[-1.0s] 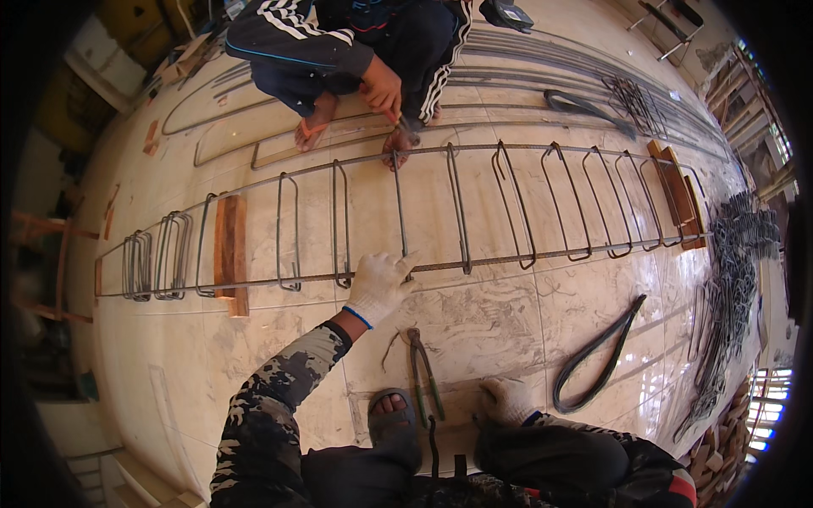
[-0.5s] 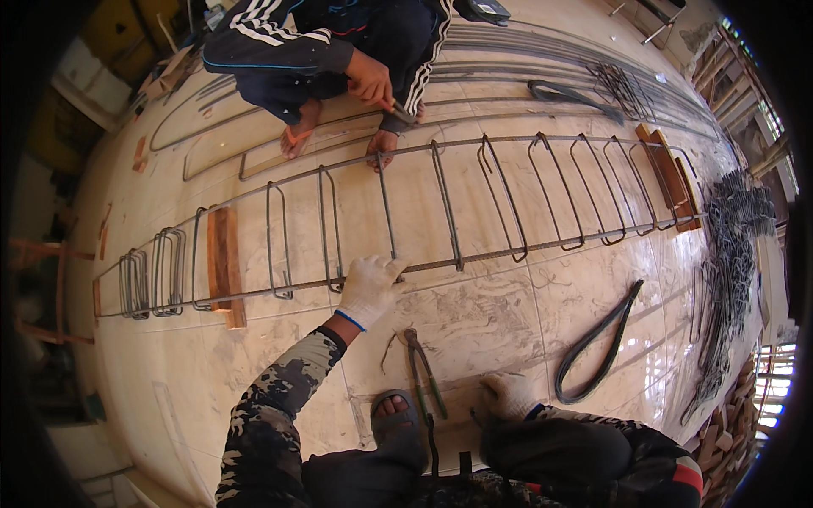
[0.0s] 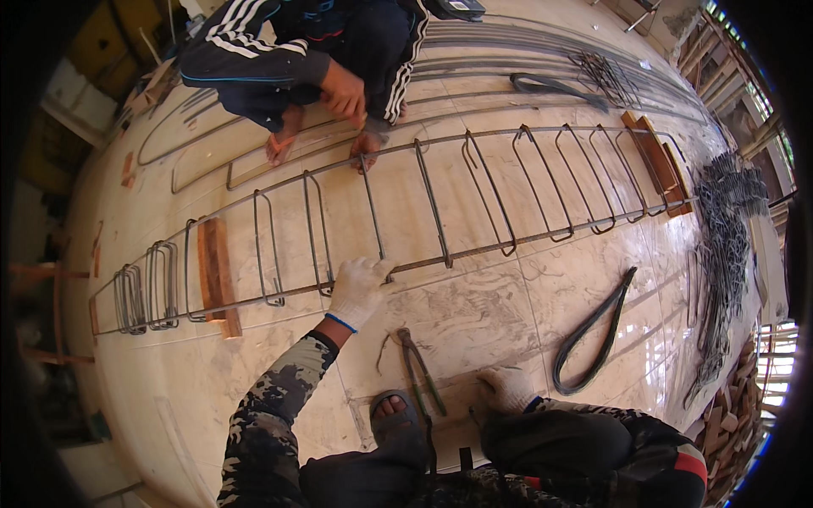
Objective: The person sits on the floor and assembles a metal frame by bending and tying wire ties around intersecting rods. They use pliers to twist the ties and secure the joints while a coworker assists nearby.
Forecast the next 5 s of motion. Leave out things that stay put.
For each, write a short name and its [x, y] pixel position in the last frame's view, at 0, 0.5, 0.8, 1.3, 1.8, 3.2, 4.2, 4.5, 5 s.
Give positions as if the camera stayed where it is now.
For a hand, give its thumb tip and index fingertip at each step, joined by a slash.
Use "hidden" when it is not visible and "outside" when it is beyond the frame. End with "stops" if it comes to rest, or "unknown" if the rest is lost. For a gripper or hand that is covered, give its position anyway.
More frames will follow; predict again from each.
left hand: [403, 288]/[392, 262] [402, 286]/[392, 263] [402, 287]/[391, 260] [384, 285]/[355, 246] [319, 254]/[295, 235] [315, 259]/[301, 240] [317, 259]/[304, 240] [320, 259]/[305, 240] [352, 293]/[345, 275]
right hand: [482, 386]/[480, 376] [482, 386]/[480, 376] [482, 386]/[480, 376] [481, 387]/[479, 376] [515, 263]/[517, 253] [560, 250]/[567, 234] [565, 237]/[571, 232] [526, 300]/[529, 293] [480, 342]/[476, 353]

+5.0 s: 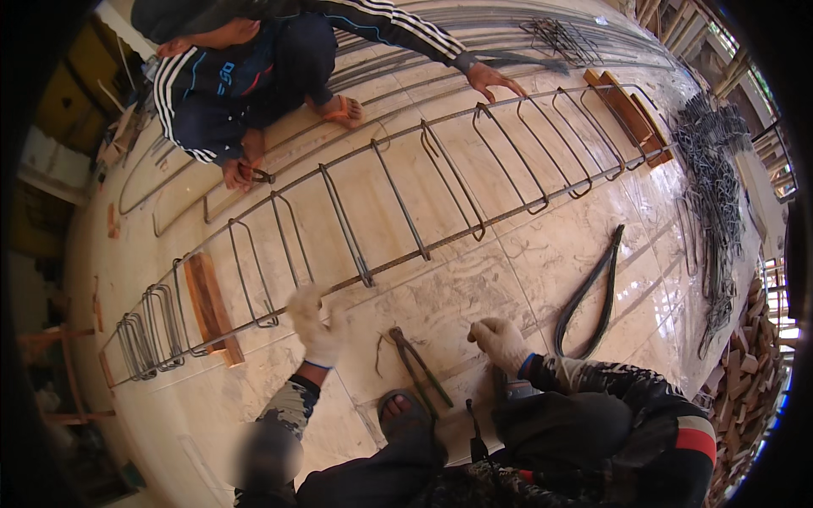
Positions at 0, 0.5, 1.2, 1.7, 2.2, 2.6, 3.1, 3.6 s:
short thin tie wire: hidden [437, 334] [477, 294] [478, 235] [475, 231] [477, 232] [477, 236] [481, 239]
left hand: [339, 300]/[328, 285] [439, 321]/[441, 327] [463, 226]/[459, 215] [466, 222]/[455, 222] [469, 216]/[462, 216] [475, 222]/[466, 217] [484, 231]/[469, 227] [480, 222]/[469, 225]
right hand: [476, 328]/[475, 339] [444, 336]/[440, 352] [484, 304]/[481, 313] [482, 242]/[476, 255] [485, 240]/[478, 247] [482, 242]/[477, 245] [481, 241]/[476, 244] [484, 248]/[480, 249]

